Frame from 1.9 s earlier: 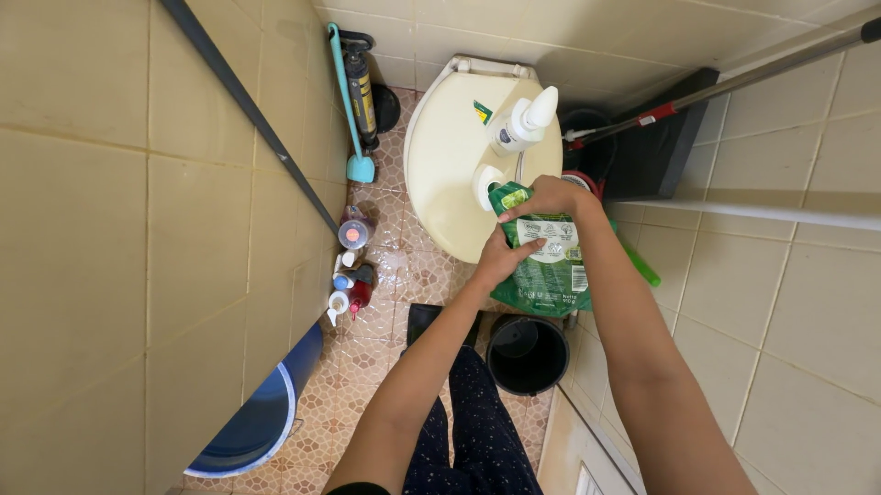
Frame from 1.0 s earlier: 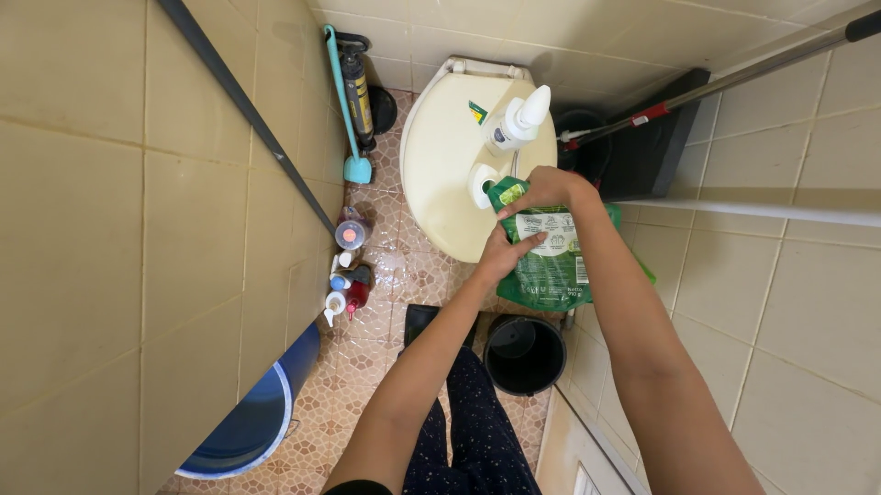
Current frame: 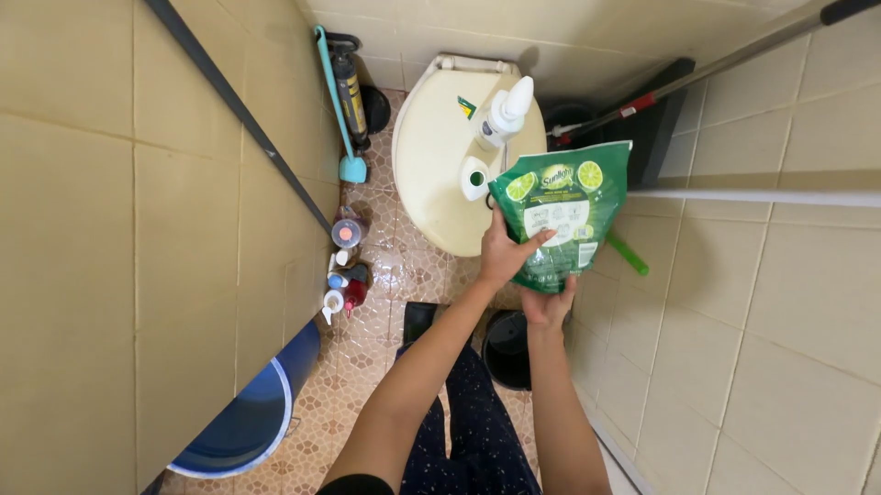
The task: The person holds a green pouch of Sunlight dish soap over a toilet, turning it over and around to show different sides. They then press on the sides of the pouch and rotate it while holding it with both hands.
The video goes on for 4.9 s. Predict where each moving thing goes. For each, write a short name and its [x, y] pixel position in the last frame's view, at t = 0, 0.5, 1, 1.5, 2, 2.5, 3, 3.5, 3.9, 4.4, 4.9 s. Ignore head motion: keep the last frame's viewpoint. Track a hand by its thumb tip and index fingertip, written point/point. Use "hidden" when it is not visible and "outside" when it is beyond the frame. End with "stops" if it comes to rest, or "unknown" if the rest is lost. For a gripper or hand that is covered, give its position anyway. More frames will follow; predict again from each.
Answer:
green Sunlight dish soap pouch: [557, 216] [554, 209] [552, 206] [549, 202] [551, 198] [562, 197] [565, 197] [572, 204] stops
left hand: [549, 234]/[516, 200] [544, 203]/[513, 190] [543, 199]/[524, 190] [534, 195]/[524, 188] [533, 194]/[530, 187] [543, 192]/[537, 185] [545, 194]/[539, 185] [552, 199]/[541, 188] [561, 205]/[552, 193] stops
right hand: [571, 278]/[560, 247] [559, 271]/[579, 243] [560, 268]/[597, 239] [559, 263]/[602, 235] [562, 262]/[603, 233] [574, 261]/[616, 232] [578, 266]/[621, 236] [581, 272]/[623, 241] [586, 273]/[631, 243] stops

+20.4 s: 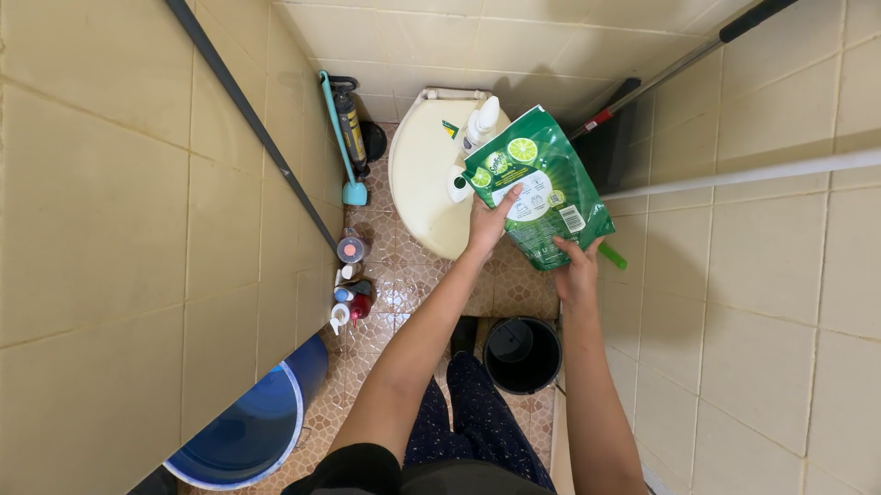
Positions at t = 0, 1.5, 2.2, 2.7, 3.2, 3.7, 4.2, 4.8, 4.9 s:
green Sunlight dish soap pouch: [540, 188] [545, 200] [511, 243] [536, 236] [528, 307] [585, 332] [597, 375] [579, 352] [606, 412]
left hand: [519, 188]/[506, 180] [521, 222]/[514, 197] [468, 269]/[469, 214] [479, 347]/[482, 285] [474, 349]/[478, 295] [572, 415]/[562, 361] [650, 478]/[634, 407] [636, 441]/[615, 395] [622, 411]/[602, 359]
right hand: [558, 242]/[590, 212] [561, 250]/[557, 225] [518, 286]/[514, 245] [582, 253]/[597, 205] [663, 304]/[598, 260] [702, 297]/[635, 254] [696, 307]/[631, 261] [661, 330]/[586, 279] [637, 339]/[557, 294]

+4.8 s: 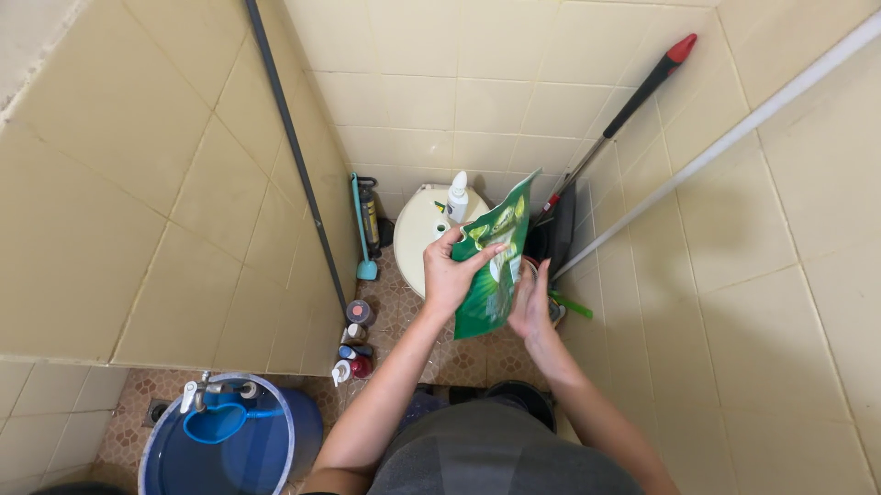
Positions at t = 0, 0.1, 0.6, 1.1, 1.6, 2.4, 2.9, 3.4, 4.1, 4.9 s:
green Sunlight dish soap pouch: [491, 258] [488, 245] [505, 235] [500, 253] [496, 249] [485, 238] [485, 235] [486, 232] [488, 225] [486, 221]
left hand: [499, 247]/[487, 230] [492, 238]/[481, 217] [463, 241]/[447, 236] [469, 261]/[472, 259] [470, 250]/[459, 255] [472, 245]/[461, 251] [472, 244]/[460, 250] [474, 241]/[463, 247] [476, 237]/[467, 244] [475, 235]/[473, 244]
right hand: [548, 261]/[509, 251] [538, 272]/[491, 259] [519, 277]/[519, 262] [512, 290]/[546, 281] [504, 283]/[543, 274] [495, 265]/[530, 256] [495, 260]/[522, 243] [499, 255]/[528, 236] [502, 245]/[528, 225] [502, 235]/[520, 219]

